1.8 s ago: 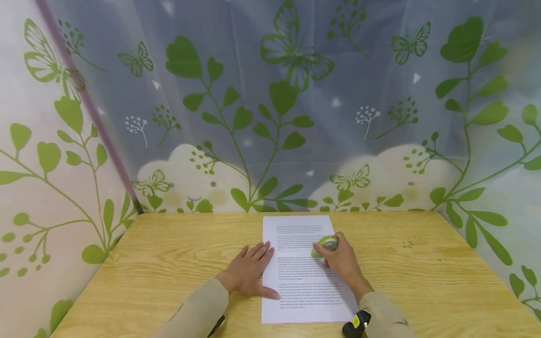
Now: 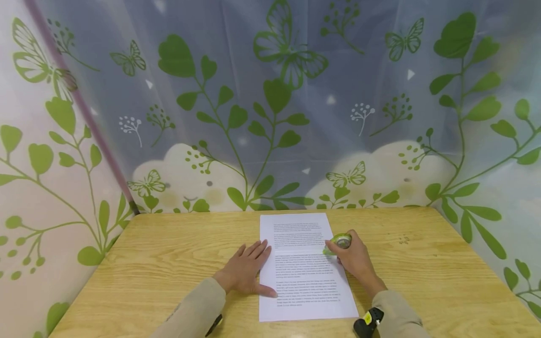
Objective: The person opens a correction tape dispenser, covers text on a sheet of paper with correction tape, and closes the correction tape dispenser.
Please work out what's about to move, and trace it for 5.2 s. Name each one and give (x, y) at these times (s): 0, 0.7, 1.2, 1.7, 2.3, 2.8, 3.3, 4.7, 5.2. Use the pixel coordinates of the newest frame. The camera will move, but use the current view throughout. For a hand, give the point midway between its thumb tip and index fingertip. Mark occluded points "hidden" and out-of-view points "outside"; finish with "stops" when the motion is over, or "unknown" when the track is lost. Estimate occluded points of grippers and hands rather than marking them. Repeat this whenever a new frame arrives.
green correction tape dispenser: (340, 242) (342, 242) (345, 242) (353, 240) (316, 239) (293, 243) (291, 244) (293, 245) (296, 245)
right hand: (330, 238) (332, 237) (336, 235) (344, 230) (309, 231) (286, 236) (285, 237) (288, 239) (290, 239)

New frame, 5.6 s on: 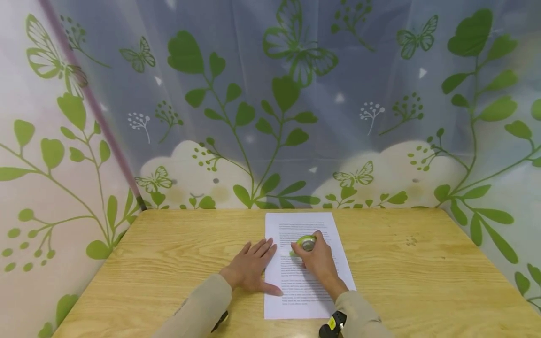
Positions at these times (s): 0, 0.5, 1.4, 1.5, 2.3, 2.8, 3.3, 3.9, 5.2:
green correction tape dispenser: (305, 244) (308, 244) (315, 244) (316, 244) (321, 244) (325, 245) (327, 244) (330, 244) (339, 244)
right hand: (298, 239) (301, 238) (307, 240) (307, 240) (313, 240) (316, 241) (318, 241) (322, 240) (329, 240)

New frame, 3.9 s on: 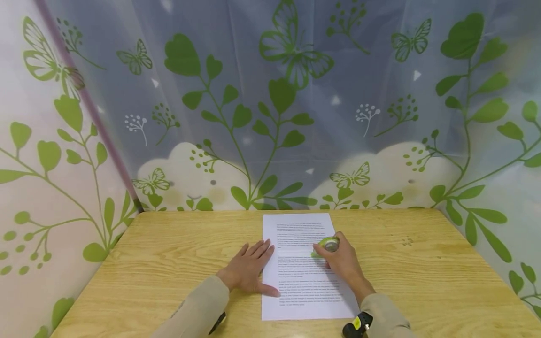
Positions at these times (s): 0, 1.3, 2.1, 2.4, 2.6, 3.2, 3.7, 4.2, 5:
green correction tape dispenser: (327, 245) (336, 244) (341, 244) (344, 244) (349, 245) (366, 241) (323, 241) (295, 246) (293, 248)
right hand: (319, 241) (326, 241) (332, 241) (335, 241) (338, 241) (354, 231) (316, 232) (289, 239) (287, 241)

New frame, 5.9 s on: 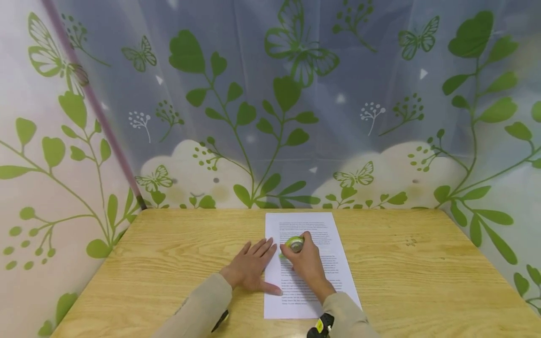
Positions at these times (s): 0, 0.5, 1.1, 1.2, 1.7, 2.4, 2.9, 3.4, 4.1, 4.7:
green correction tape dispenser: (294, 245) (298, 245) (301, 246) (302, 245) (305, 245) (311, 246) (316, 247) (322, 247) (328, 247) (331, 247)
right hand: (288, 239) (291, 240) (294, 240) (295, 240) (298, 241) (303, 241) (308, 242) (313, 243) (319, 243) (322, 243)

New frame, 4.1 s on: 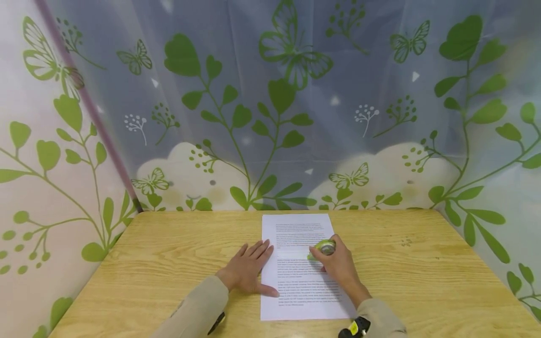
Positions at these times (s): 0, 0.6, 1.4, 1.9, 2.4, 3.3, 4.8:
green correction tape dispenser: (324, 248) (328, 248) (334, 247) (338, 247) (341, 246) (346, 246) (344, 243)
right hand: (315, 244) (318, 244) (324, 244) (329, 243) (331, 243) (336, 243) (333, 232)

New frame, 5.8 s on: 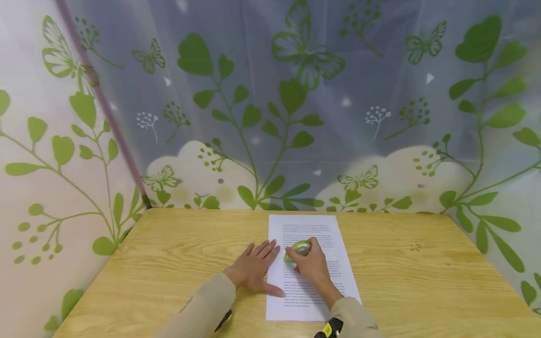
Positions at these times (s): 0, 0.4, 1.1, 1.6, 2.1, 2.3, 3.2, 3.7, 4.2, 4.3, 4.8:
green correction tape dispenser: (300, 249) (299, 249) (303, 249) (306, 249) (308, 250) (310, 250) (315, 250) (318, 250) (321, 250) stops
right hand: (293, 243) (292, 243) (295, 243) (299, 244) (301, 244) (302, 245) (307, 244) (309, 245) (312, 246) (313, 247) (317, 247)

